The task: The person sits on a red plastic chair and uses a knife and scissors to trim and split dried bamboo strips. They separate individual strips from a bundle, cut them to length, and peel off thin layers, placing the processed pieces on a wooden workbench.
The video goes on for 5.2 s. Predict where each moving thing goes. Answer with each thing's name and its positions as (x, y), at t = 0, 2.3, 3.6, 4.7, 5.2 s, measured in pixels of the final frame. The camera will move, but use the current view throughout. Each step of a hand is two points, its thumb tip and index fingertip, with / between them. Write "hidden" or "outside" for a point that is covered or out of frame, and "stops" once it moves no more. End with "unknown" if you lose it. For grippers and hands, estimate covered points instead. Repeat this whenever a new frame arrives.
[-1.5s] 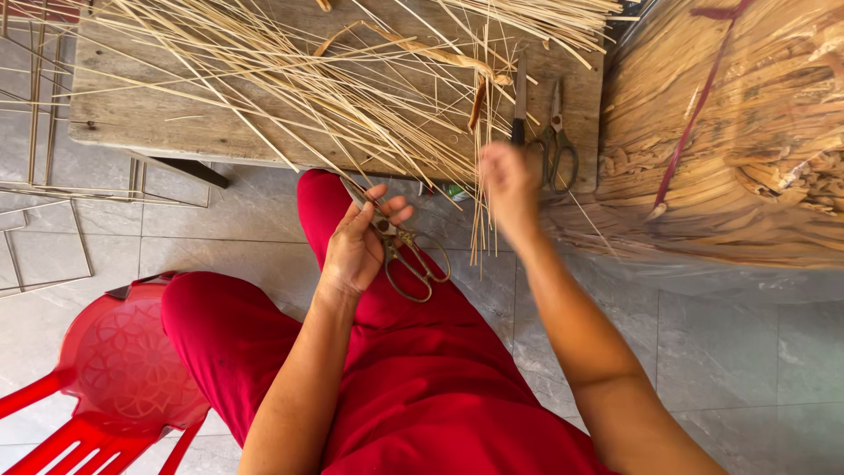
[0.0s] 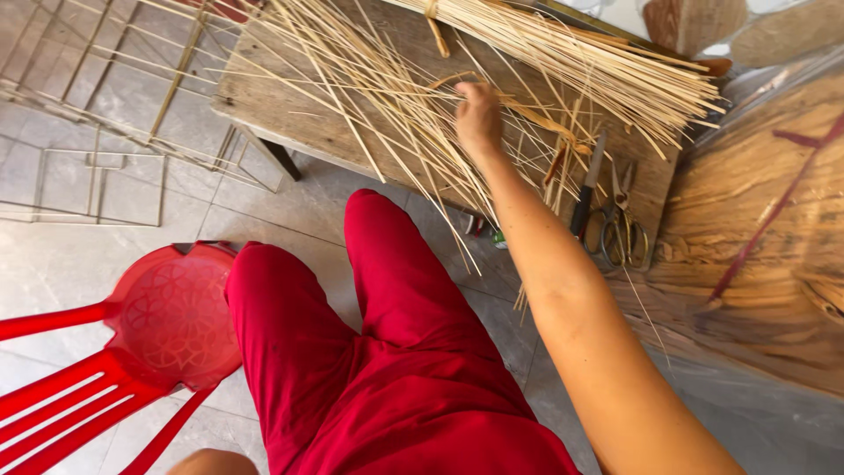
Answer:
loose bundle of long bamboo strips: (363, 79) (363, 79) outside outside outside
small bunch of short bamboo strips: (547, 211) (547, 211) (547, 211) (549, 138) (560, 156)
short brown fiber piece: (554, 165) (554, 165) (554, 165) (554, 132) (575, 123)
right hand: (457, 90)/(454, 69) outside (410, 16)/outside (564, 89)/(592, 71) (591, 85)/(607, 75)

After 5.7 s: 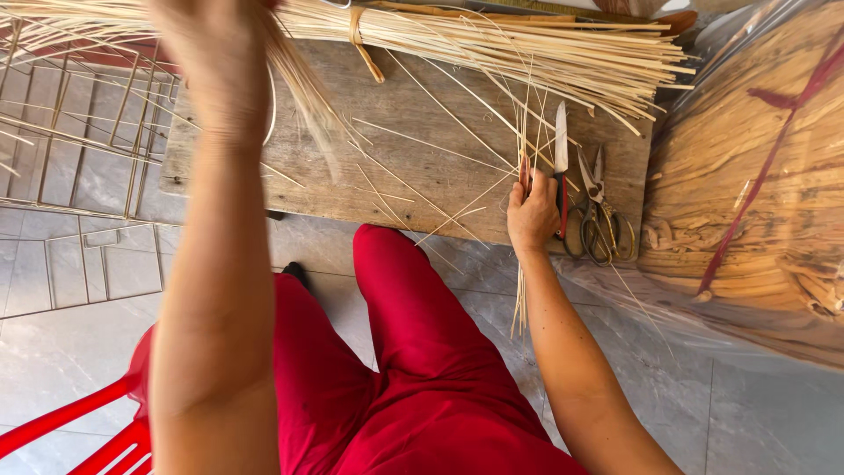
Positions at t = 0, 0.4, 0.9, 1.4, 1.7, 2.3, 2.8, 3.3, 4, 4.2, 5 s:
loose bundle of long bamboo strips: (213, 77) (278, 35) (87, 49) (15, 119) outside outside outside (81, 8) (127, 5) (111, 21) outside
small bunch of short bamboo strips: (524, 198) (526, 197) (530, 199) (546, 147) (546, 147) (546, 147) (546, 147) (546, 147) (546, 147) (546, 147) (519, 163)
short brown fiber piece: (526, 177) (529, 173) (532, 175) (499, 143) (480, 124) stops
single thin bamboo strip: hidden hidden hidden (221, 83) (221, 83) (175, 54) (184, 50) (215, 57) (259, 21) (274, 37) (336, 106)
right hand: (514, 182)/(529, 170) (518, 179)/(534, 167) (515, 178)/(530, 165) (436, 93)/(444, 52) (237, 48)/(219, 22) (196, 41)/(201, 33) (195, 34)/(206, 34) (220, 37)/(224, 35) (295, 32)/(289, 25) (326, 87)/(325, 85) (485, 137)/(515, 134)

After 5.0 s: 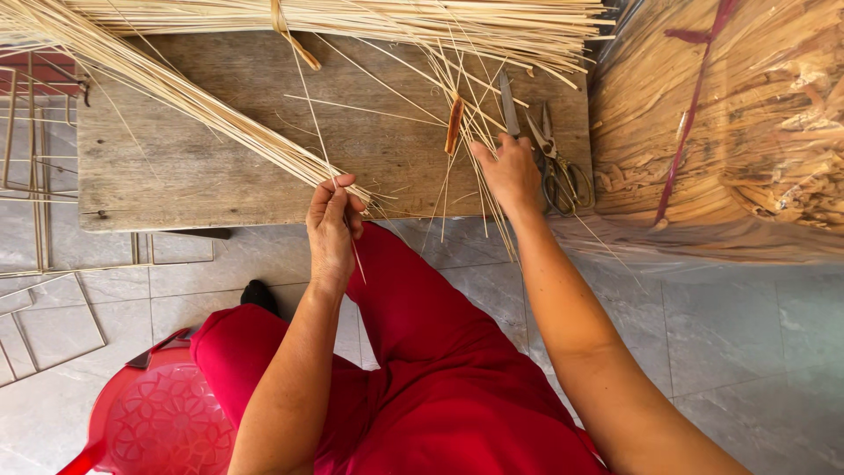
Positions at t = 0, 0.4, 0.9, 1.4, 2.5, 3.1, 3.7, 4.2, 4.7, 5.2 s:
small bunch of short bamboo strips: (477, 152) (467, 147) (483, 162) (397, 207) (262, 157) (266, 161) (291, 157) (387, 113) (405, 2) (435, 7)
short brown fiber piece: (454, 124) (454, 124) (435, 100) (389, 126) (444, 78) (469, 85) stops
single thin bamboo strip: (320, 139) (308, 129) (372, 125) hidden hidden hidden hidden hidden hidden hidden
left hand: (338, 188)/(351, 180) (319, 171)/(334, 163) (373, 158)/(387, 155) (380, 149)/(392, 163) (249, 113)/(273, 102) (262, 132)/(283, 121) (269, 129)/(289, 119) (372, 123)/(369, 111) outside (503, 20)/(497, 19)
right hand: (473, 146)/(497, 138) (446, 131)/(458, 133) (448, 120)/(442, 120) (388, 176)/(384, 173) (422, 90)/(423, 96) (393, 155)/(403, 152) (387, 150)/(397, 150) (400, 135)/(392, 109) (489, 81)/(480, 64) (541, 89)/(531, 69)

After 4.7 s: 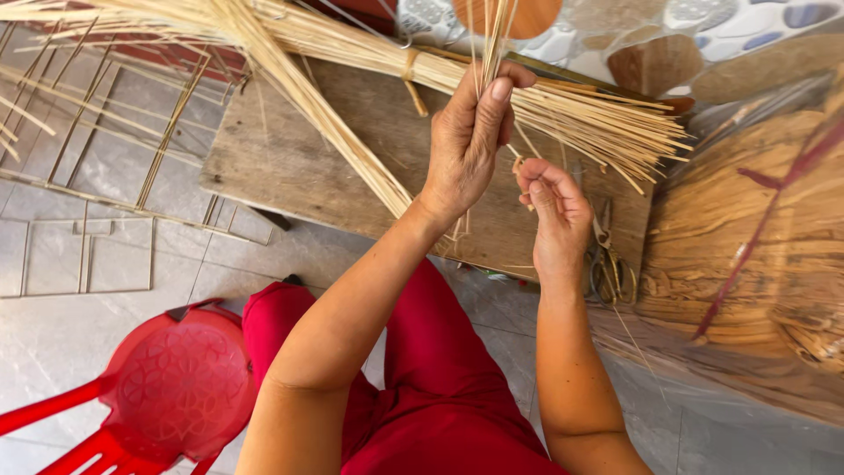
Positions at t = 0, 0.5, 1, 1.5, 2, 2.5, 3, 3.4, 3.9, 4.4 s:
loose bundle of long bamboo strips: (297, 90) (297, 90) (297, 90) (297, 90) (297, 90) (297, 90) (297, 90) (262, 67) (282, 78) (281, 83)
small bunch of short bamboo strips: (485, 92) (553, 108) (540, 141) (601, 151) (552, 152) (411, 126) (371, 120) (414, 118) (365, 106) (404, 68)
left hand: (494, 97)/(514, 98) (556, 143)/(552, 139) (559, 162)/(552, 172) (564, 187)/(557, 182) (522, 209)/(518, 181) (359, 173)/(355, 159) (298, 103)/(299, 105) (325, 106)/(332, 99) (339, 121)/(340, 121) (328, 125)/(335, 120)
right hand: (531, 186)/(527, 170) (575, 203)/(572, 184) (570, 205)/(571, 181) (558, 171)/(552, 168) (524, 175)/(517, 180) (411, 167)/(424, 156) (366, 155)/(373, 156) (403, 147)/(405, 154) (363, 128)/(368, 139) (399, 93)/(403, 103)

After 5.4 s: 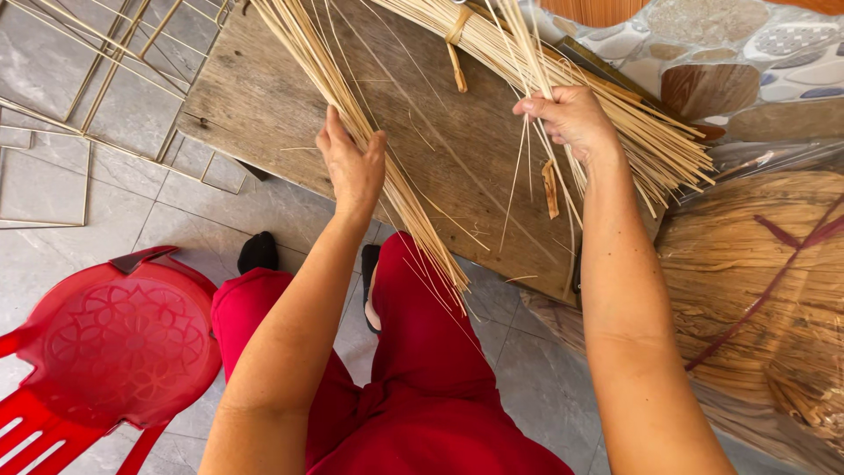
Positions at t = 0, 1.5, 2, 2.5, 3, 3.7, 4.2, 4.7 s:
loose bundle of long bamboo strips: (336, 92) (352, 99) (352, 99) (352, 99) (365, 90) (367, 103) (367, 104) (355, 102)
small bunch of short bamboo strips: (543, 92) (494, 110) (647, 62) (633, 136) (433, 141) (517, 114) (590, 115) (478, 110)
left hand: (380, 134)/(335, 107) (466, 183)/(476, 174) (439, 151)/(451, 147) (411, 132)/(399, 122) (406, 144)/(393, 154) (392, 148)/(388, 140) (397, 149)/(400, 146) (384, 134)/(393, 132)
right hand: (525, 106)/(522, 109) (483, 131)/(476, 141) (606, 64)/(596, 63) (570, 142)/(552, 143) (439, 173)/(440, 172) (478, 146)/(486, 146) (560, 140)/(546, 145) (454, 129)/(452, 136)

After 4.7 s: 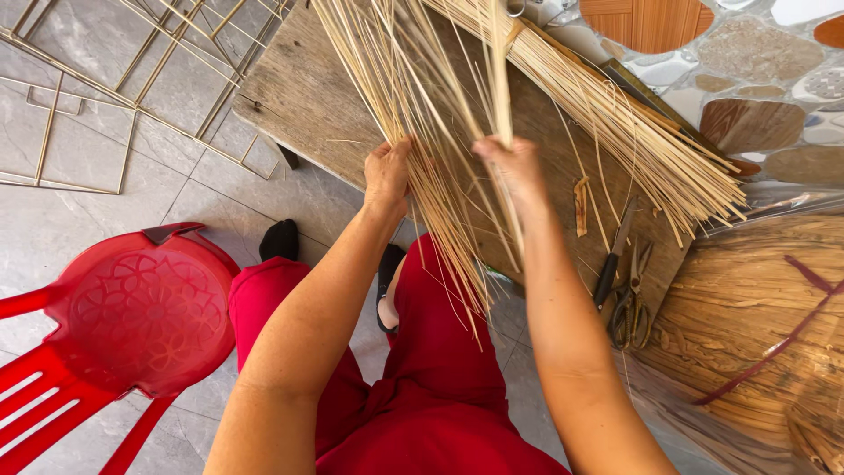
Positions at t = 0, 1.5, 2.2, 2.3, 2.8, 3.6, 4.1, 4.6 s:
loose bundle of long bamboo strips: (385, 106) (376, 109) (402, 113) (396, 111) (404, 117) (410, 115) stops
small bunch of short bamboo strips: (504, 125) (533, 110) (449, 158) (486, 136) (549, 131) (495, 131) (522, 93) (728, 119)
left hand: (409, 140)/(418, 139) (388, 137)/(403, 133) (401, 135)/(416, 135) (398, 138)/(412, 134) (393, 137)/(406, 130) (401, 138)/(412, 129) stops
right hand: (478, 142)/(476, 149) (510, 136)/(511, 138) (452, 175)/(455, 182) (466, 162)/(466, 171) (535, 145)/(528, 151) (495, 156)/(495, 160) (510, 124)/(508, 123) (701, 116)/(694, 113)

